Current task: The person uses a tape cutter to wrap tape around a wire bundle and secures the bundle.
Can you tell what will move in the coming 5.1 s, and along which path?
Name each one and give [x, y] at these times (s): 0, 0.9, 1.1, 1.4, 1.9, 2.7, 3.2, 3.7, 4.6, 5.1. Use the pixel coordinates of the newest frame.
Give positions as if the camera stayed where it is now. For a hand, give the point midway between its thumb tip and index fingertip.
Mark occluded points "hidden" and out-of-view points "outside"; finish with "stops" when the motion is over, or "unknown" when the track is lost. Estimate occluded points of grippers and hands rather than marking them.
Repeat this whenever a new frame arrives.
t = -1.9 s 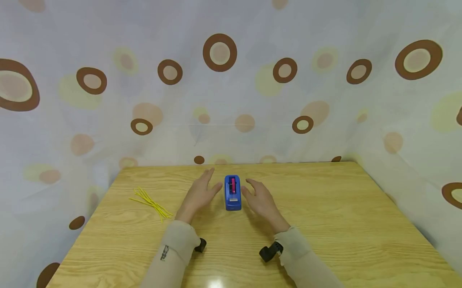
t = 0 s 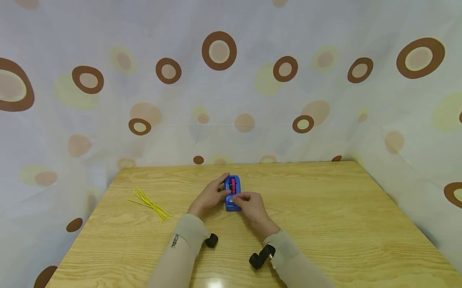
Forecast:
strip of clear tape: [234, 196] [233, 195] [233, 196] [233, 197] [234, 198] [234, 200] [234, 203] [234, 205] [234, 209] [235, 212]
right hand: [239, 195] [239, 193] [239, 195] [239, 198] [240, 201] [239, 206] [240, 210] [240, 213] [241, 223] [241, 228]

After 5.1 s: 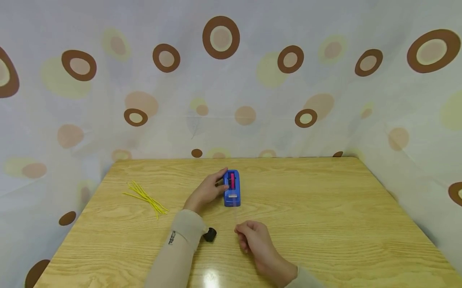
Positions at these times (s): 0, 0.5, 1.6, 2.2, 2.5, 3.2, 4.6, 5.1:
left hand: [233, 175] [234, 175] [232, 174] [228, 176] [225, 175] [217, 174] [194, 180] [190, 181]

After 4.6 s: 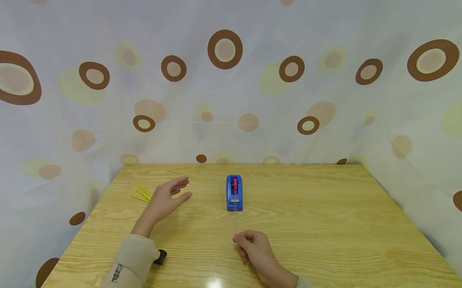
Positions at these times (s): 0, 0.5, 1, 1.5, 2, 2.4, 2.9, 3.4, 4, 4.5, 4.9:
left hand: [198, 184] [193, 185] [190, 187] [185, 190] [178, 191] [175, 193] [171, 198] [168, 197] stops

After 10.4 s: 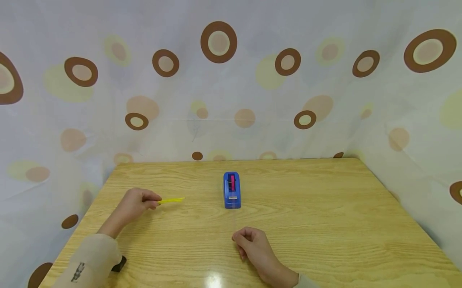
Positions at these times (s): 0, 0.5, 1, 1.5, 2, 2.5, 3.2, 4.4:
yellow wire bundle: [155, 203] [161, 204] [167, 207] [173, 209] [178, 210] [185, 212] [193, 214] [204, 217]
left hand: [167, 200] [173, 203] [178, 205] [185, 207] [190, 208] [197, 211] [204, 213] [214, 216]

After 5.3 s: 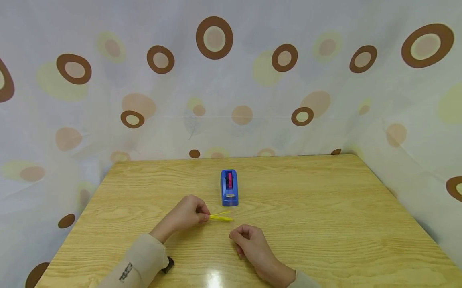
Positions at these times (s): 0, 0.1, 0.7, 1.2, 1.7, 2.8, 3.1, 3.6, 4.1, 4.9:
yellow wire bundle: [204, 217] [206, 217] [211, 216] [216, 218] [220, 219] [226, 225] stops
left hand: [215, 215] [216, 215] [221, 215] [225, 216] [229, 218] [234, 223] stops

